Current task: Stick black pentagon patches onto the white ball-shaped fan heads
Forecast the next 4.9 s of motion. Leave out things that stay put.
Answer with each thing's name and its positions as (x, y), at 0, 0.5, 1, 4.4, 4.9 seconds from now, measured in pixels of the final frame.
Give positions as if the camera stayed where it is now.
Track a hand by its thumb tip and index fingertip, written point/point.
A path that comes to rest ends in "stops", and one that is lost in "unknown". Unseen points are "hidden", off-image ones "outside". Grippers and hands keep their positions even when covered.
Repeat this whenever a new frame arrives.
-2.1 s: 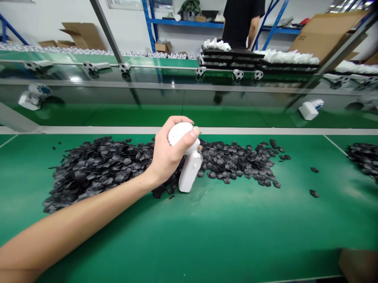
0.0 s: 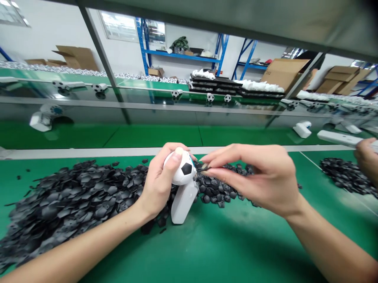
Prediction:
black pentagon patch: (202, 166) (191, 169) (189, 174) (182, 172) (180, 169)
left hand: (182, 148)/(188, 154) (185, 146)/(184, 151) (190, 148)/(188, 152) (178, 144)/(182, 151) (174, 141)/(181, 148)
right hand: (208, 170)/(210, 176) (197, 169)/(191, 174) (190, 175)/(190, 177) unknown

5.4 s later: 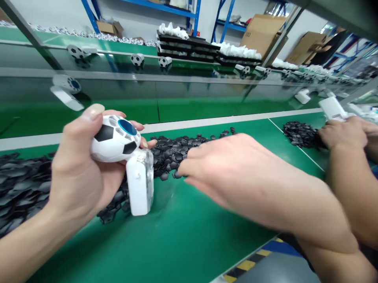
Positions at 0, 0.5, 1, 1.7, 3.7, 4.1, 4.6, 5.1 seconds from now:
white handheld fan with ball-shaped head: (130, 156) (131, 162) (101, 181) (99, 195) (30, 264) (101, 171) (108, 171) (105, 175)
black pentagon patch: hidden hidden hidden (169, 147) (147, 161) (135, 173) (128, 192) (121, 208)
left hand: (106, 106)/(120, 121) (148, 146)/(140, 135) (135, 182)/(126, 157) (132, 197)/(126, 165) unknown
right hand: (194, 180)/(195, 187) (183, 173)/(182, 175) (178, 174)/(177, 173) (183, 152)/(174, 171) (124, 188)/(158, 175) (112, 194)/(148, 181) (126, 196)/(136, 201) (139, 200)/(128, 216)

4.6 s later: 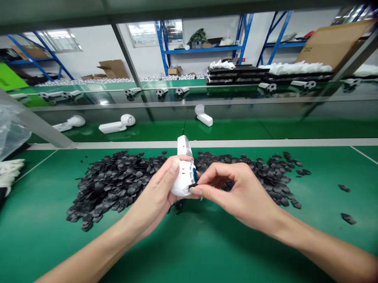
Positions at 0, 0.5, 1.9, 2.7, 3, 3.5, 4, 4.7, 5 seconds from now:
white handheld fan with ball-shaped head: (185, 168) (180, 171) (158, 151) (160, 148) (160, 148) (161, 150) (162, 148) (157, 145) (161, 143)
black pentagon patch: (193, 186) (189, 196) (161, 172) hidden hidden hidden hidden hidden hidden
black pentagon patch: hidden hidden hidden hidden hidden (201, 195) (195, 197) (197, 198) (186, 187)
left hand: (180, 159)/(192, 161) (210, 209)/(190, 167) (156, 145)/(162, 148) (166, 154)/(162, 136) (167, 156)/(163, 137) (165, 154)/(163, 138) (166, 155)/(161, 136) (173, 163)/(165, 138) (178, 165)/(177, 149)
right hand: (192, 189)/(197, 195) (200, 195)/(194, 204) (217, 184)/(213, 188) (210, 184)/(207, 187) (209, 175)/(203, 178) (208, 198)/(208, 196) (222, 154)/(226, 155) (209, 199)/(209, 199) (200, 192)/(201, 192)

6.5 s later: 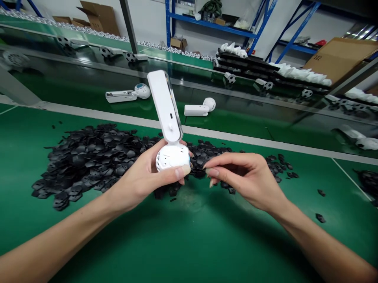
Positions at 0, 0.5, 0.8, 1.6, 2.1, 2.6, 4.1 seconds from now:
white handheld fan with ball-shaped head: (169, 130) (175, 138) (178, 142) (180, 146) (174, 147) (175, 154) (165, 142)
black pentagon patch: (207, 169) (203, 180) (209, 179) (206, 182) (196, 188) hidden hidden
left hand: (191, 168)/(188, 150) (193, 157)/(191, 154) (195, 163)/(193, 158) (205, 177)/(194, 163) (202, 196)/(190, 168) (206, 198)/(193, 168) (198, 180)/(187, 154)
right hand: (206, 173)/(204, 172) (203, 181)/(193, 183) (199, 183)/(203, 186) (196, 185)/(198, 189) (206, 194)/(187, 200) (180, 237)/(173, 158) (239, 188)/(227, 199)

